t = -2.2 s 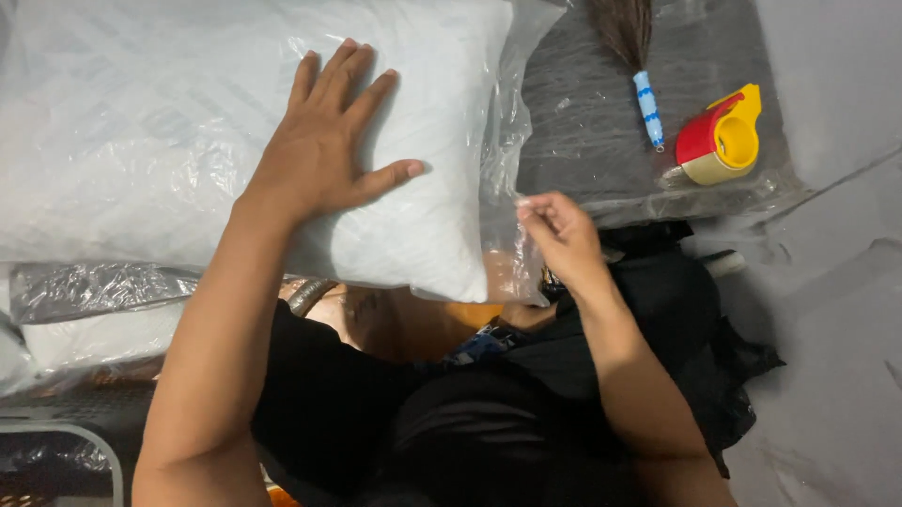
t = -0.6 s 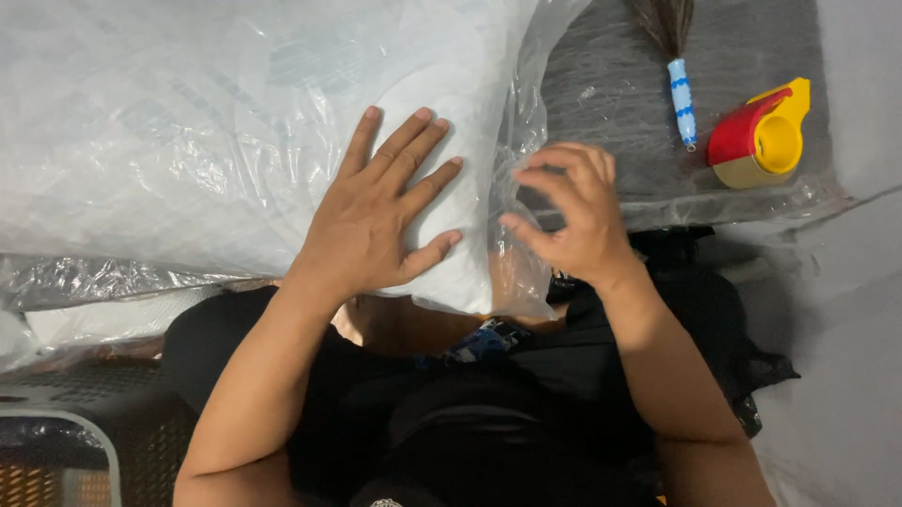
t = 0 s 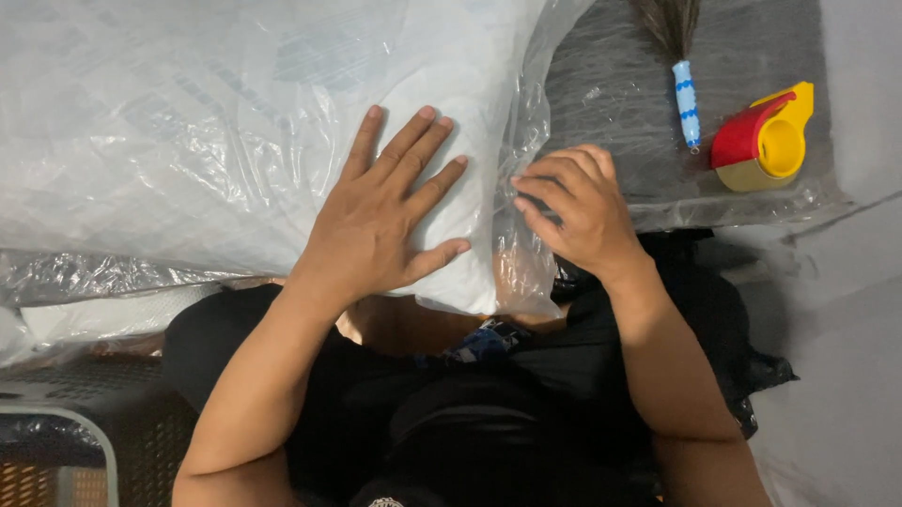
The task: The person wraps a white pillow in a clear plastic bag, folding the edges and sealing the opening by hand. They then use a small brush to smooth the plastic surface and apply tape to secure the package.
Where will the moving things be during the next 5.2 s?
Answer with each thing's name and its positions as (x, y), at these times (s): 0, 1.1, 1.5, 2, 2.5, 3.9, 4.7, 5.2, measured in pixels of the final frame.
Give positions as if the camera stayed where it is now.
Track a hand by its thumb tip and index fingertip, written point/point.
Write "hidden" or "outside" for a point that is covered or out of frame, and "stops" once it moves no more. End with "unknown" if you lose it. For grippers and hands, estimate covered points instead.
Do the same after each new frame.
white pillow in clear plastic bag: (247, 130) (258, 126) (257, 127) (255, 130) (259, 130) (268, 130) (271, 134) (271, 139)
left hand: (472, 240)/(464, 156) (484, 275)/(477, 250) (482, 277)/(478, 251) (484, 278)/(483, 242) (490, 281)/(475, 240) (526, 126)/(528, 122) (535, 123)/(532, 113) (523, 118)/(524, 116)
right hand: (520, 202)/(516, 182) (505, 191)/(513, 170) (488, 206)/(492, 192) (476, 218)/(486, 187) (523, 188)/(525, 164) (534, 170)/(542, 163) stops

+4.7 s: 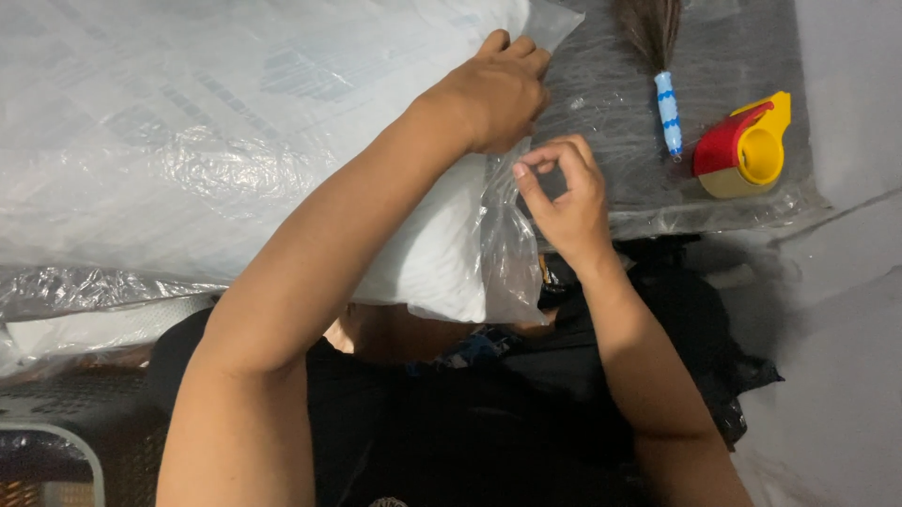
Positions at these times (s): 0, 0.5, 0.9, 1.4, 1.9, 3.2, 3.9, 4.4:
white pillow in clear plastic bag: (254, 138) (254, 143) (254, 146) (256, 147) (256, 152) stops
right hand: (519, 171)/(530, 165) (523, 172)/(534, 165) (520, 174)/(530, 152) (524, 175)/(528, 169) (528, 177)/(528, 162) (526, 178)/(541, 149) (526, 181)/(532, 176) (515, 186)/(513, 175)

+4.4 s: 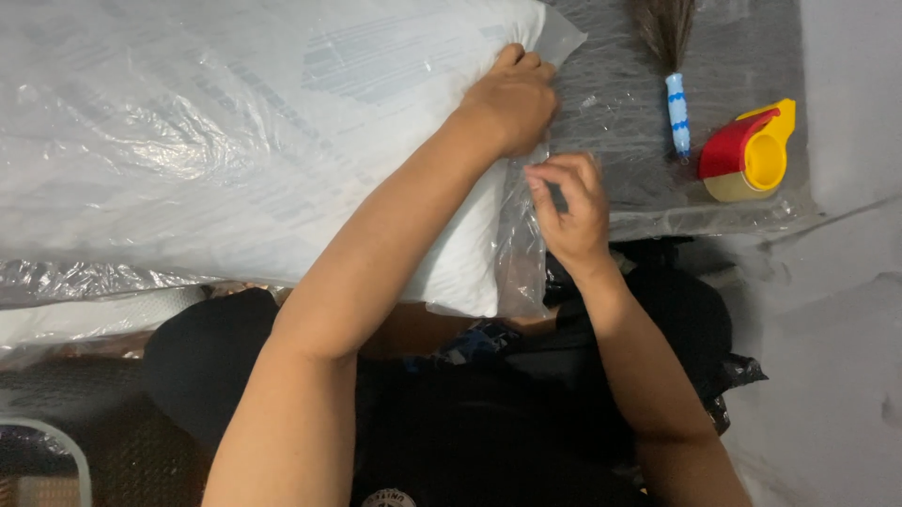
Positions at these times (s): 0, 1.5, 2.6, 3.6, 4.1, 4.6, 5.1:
white pillow in clear plastic bag: (261, 138) (271, 128) (266, 118) (281, 107) (268, 109) (265, 109) (275, 112)
strip of clear tape: hidden (570, 189) (556, 190) (562, 195) (566, 196) (555, 189) (552, 202)
left hand: (534, 133)/(531, 126) (558, 130)/(553, 121) (553, 176)/(564, 140) (513, 170)/(540, 143) (527, 177)/(538, 162) (532, 161)/(556, 153) (529, 162)/(545, 164)
right hand: (528, 182)/(528, 172) (570, 217)/(572, 214) (563, 185)/(561, 193) (580, 195)/(576, 199) (591, 176)/(568, 183) (562, 175)/(556, 178) (559, 178)/(550, 190)

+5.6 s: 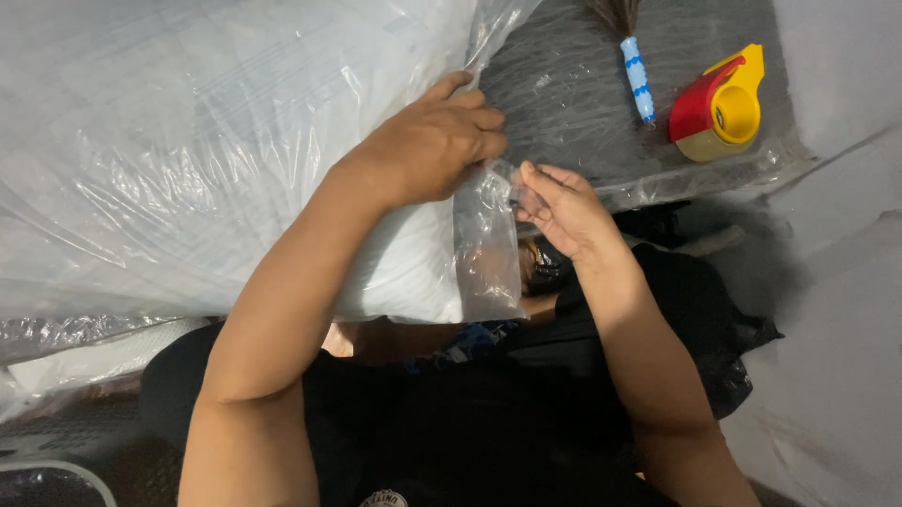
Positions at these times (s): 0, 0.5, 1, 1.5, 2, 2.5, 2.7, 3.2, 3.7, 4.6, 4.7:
white pillow in clear plastic bag: (225, 148) (227, 152) (229, 153) (228, 154) (227, 151) (232, 155) (233, 157) (237, 155) (238, 154) (238, 161) (238, 163)
strip of clear tape: (517, 189) (525, 185) (519, 181) (525, 176) (511, 179) (510, 196) (509, 197) (512, 201) (511, 205) stops
left hand: (471, 165)/(479, 167) (494, 196)/(505, 186) (494, 194)/(489, 197) (476, 207)/(472, 204) (470, 204)/(471, 206) (473, 241)/(491, 223) (471, 230)/(483, 224) (467, 235)/(469, 233) (464, 237)/(459, 235) (474, 172)/(478, 183) (482, 173)/(479, 183)
right hand: (527, 168)/(518, 178) (534, 159)/(526, 171) (526, 161)/(522, 170) (585, 121)/(524, 140) (503, 175)/(497, 176) (510, 179)/(507, 180) (508, 179)/(509, 180) (511, 224)/(517, 213) (513, 221)/(505, 193) (510, 190)/(516, 200) (513, 184)/(518, 198)

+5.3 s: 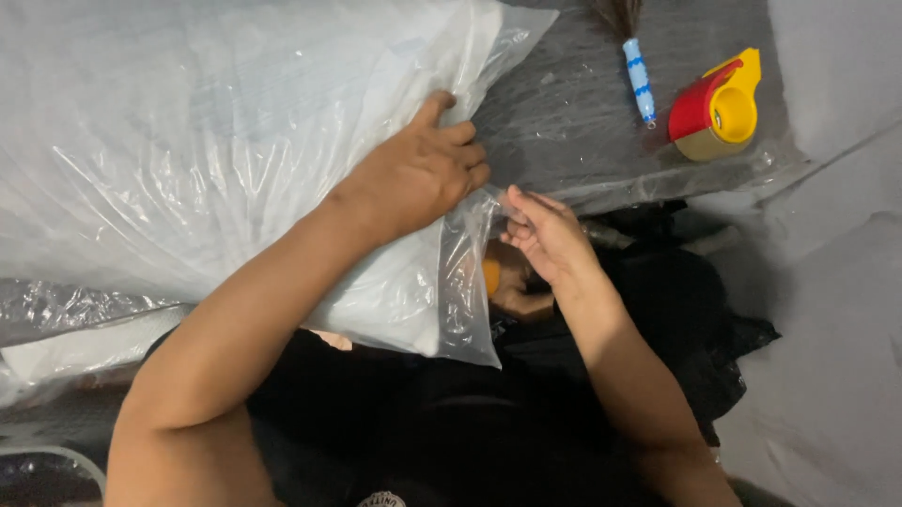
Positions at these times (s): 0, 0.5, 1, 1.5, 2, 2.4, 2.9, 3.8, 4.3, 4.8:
white pillow in clear plastic bag: (233, 155) (196, 126) stops
strip of clear tape: (505, 208) (544, 211) (514, 278) (482, 313) (464, 312) (458, 334) (424, 345) (423, 335) (394, 338) (342, 343)
left hand: (459, 174)/(466, 173) (422, 89)/(420, 94) (501, 186)/(503, 134) (462, 312)/(463, 311) (441, 326)/(445, 315) (436, 348)/(437, 335) (416, 323)/(426, 319) (414, 344)/(411, 326) (386, 342)/(398, 331) (336, 336)/(352, 331)
right hand: (517, 190)/(508, 196) (580, 204)/(566, 203) (533, 283)/(529, 269) (486, 330)/(498, 303) (463, 331)/(494, 270) (473, 328)/(477, 314) (431, 372)/(424, 363) (419, 347)/(418, 331) (395, 357)/(374, 319) (342, 354)/(309, 329)

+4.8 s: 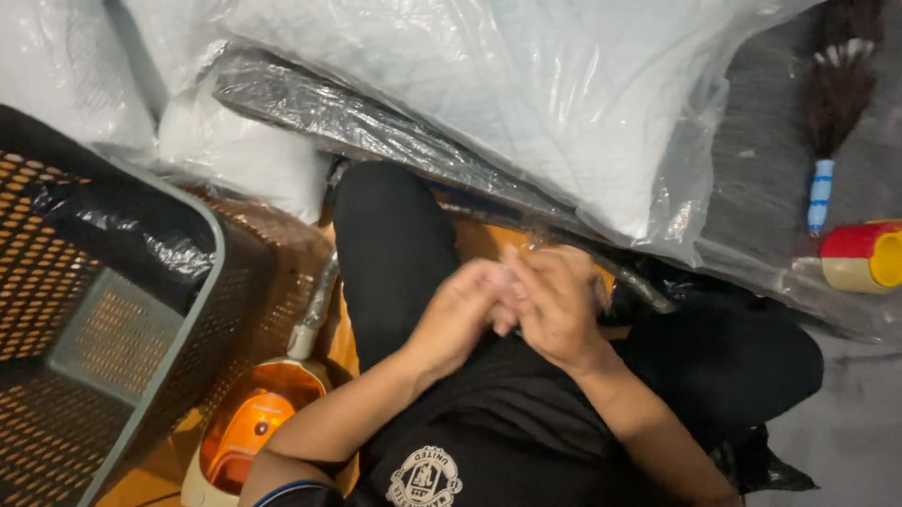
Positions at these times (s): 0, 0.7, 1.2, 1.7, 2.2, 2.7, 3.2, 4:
white pillow in clear plastic bag: (500, 70) (468, 47) (451, 47) (457, 56) (476, 63) (471, 63) (453, 54) (455, 67)
left hand: (494, 271)/(505, 274) (273, 198)/(279, 213) (280, 188)/(285, 194) (264, 134)/(268, 145) (405, 33)/outside outside (736, 47)/outside (714, 54)/(723, 26)
right hand: (514, 285)/(506, 248) (701, 174)/(695, 180) (743, 124)/(714, 143) (761, 117)/(728, 126) (755, 103)/(740, 91) (750, 89)/(736, 83) (743, 106)/(727, 100) (720, 113)/(759, 99)

